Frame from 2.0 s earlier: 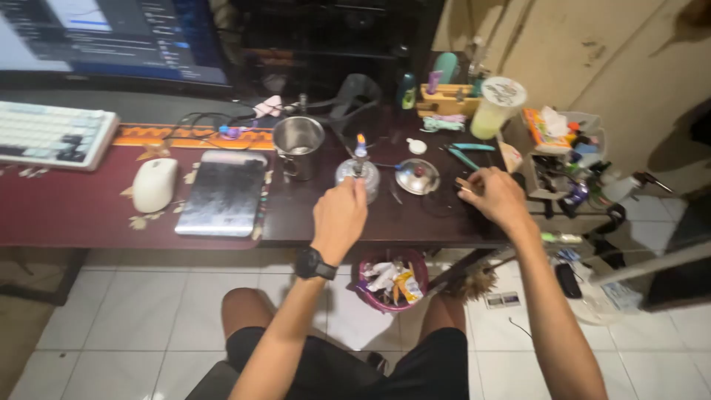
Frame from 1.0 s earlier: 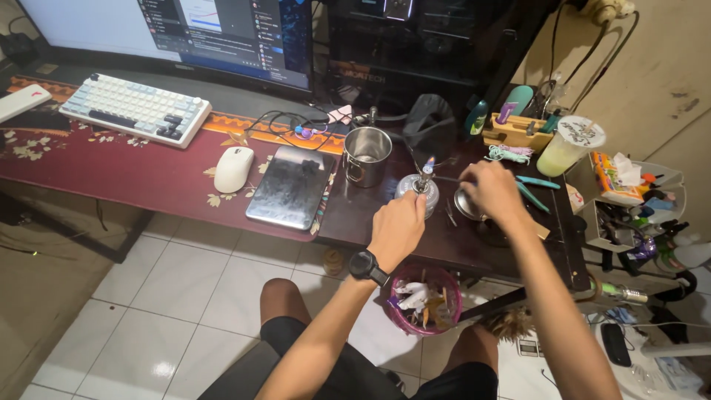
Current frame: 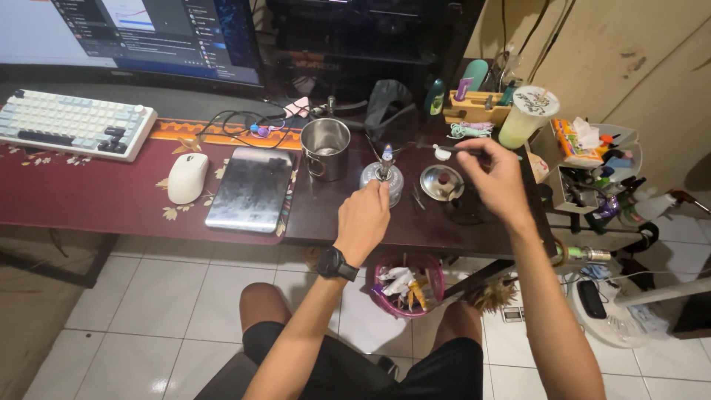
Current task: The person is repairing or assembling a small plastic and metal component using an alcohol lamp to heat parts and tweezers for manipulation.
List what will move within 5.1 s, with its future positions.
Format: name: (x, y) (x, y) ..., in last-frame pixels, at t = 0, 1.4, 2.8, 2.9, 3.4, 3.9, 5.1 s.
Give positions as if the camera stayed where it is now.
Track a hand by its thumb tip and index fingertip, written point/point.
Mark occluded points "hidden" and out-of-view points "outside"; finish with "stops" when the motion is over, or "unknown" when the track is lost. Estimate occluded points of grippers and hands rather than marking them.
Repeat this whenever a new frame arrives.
thin screwdriver with blue cap: (453, 149) (433, 155) (442, 168) (441, 167) (436, 161) (433, 160) (429, 158)
left hand: (385, 184)/(379, 197) (386, 184)/(380, 198) (389, 190)/(377, 199) (389, 190)/(377, 200) (389, 190)/(377, 199) (389, 190)/(377, 200) (382, 203)/(360, 209)
right hand: (460, 156)/(458, 149) (433, 160)/(432, 154) (449, 168)/(444, 164) (446, 166)/(442, 163) (444, 161)/(438, 157) (439, 159)/(435, 155) (430, 158)/(428, 154)

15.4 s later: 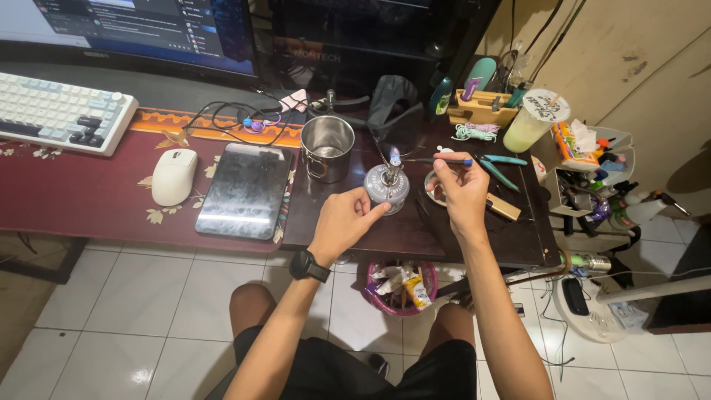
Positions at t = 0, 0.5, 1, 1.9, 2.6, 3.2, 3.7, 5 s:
left hand: (387, 207)/(363, 216) (387, 207)/(363, 215) (388, 208)/(364, 216) (388, 207)/(363, 216) (388, 208)/(363, 217) (397, 202)/(380, 215) (393, 197)/(385, 207) (393, 191)/(399, 209)

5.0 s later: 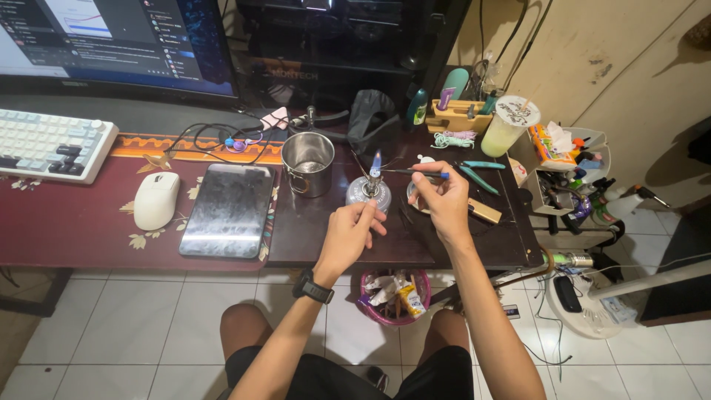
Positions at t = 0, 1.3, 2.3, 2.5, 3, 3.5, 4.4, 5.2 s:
thin screwdriver with blue cap: (414, 172) (415, 171) (419, 171) (419, 172) (425, 167) (452, 138) (416, 183) (412, 182)
small round white plastic cap: (428, 160) (428, 160) (428, 160) (428, 160) hidden hidden (328, 208) (325, 209)
left hand: (374, 201)/(381, 218) (373, 200)/(381, 220) (373, 201)/(381, 221) (375, 203)/(378, 230) (440, 236)/(442, 228) (445, 170)/(429, 152) (334, 220)/(323, 195) (331, 221)/(319, 195)
right hand: (415, 176)/(415, 170) (416, 176)/(416, 170) (420, 174)/(421, 171) (421, 174)/(421, 171) (431, 172)/(429, 165) (458, 139)/(455, 137) (412, 186)/(410, 178) (408, 185)/(406, 178)

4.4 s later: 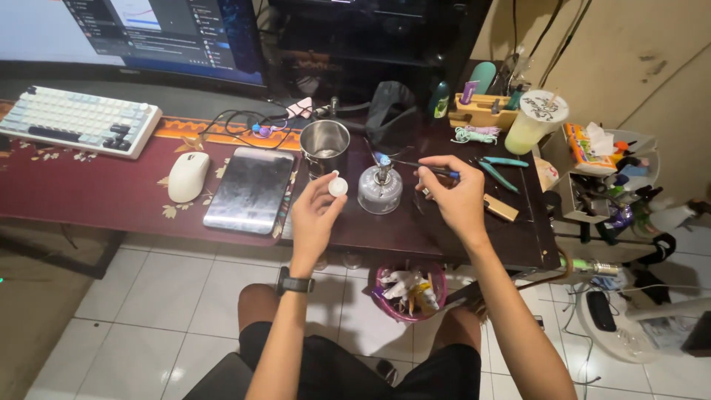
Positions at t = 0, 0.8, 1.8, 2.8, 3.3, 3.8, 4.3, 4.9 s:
thin screwdriver with blue cap: (427, 168) (424, 167) (422, 167) (423, 168) (425, 169) (412, 235) (353, 208) (354, 207)
small round white plastic cap: (338, 187) (336, 188) (338, 193) (340, 194) (340, 206) (322, 222) stops
left hand: (345, 199)/(336, 175) (343, 201)/(334, 176) (345, 204)/(338, 183) (346, 205)/(338, 185) (344, 218)/(339, 196) (333, 236)/(323, 214) stops
right hand: (422, 170)/(422, 163) (419, 169)/(418, 162) (416, 169)/(416, 163) (417, 166)/(416, 167) (421, 170)/(422, 164) (407, 240)/(410, 229) (345, 209)/(349, 209) (342, 209)/(346, 212)

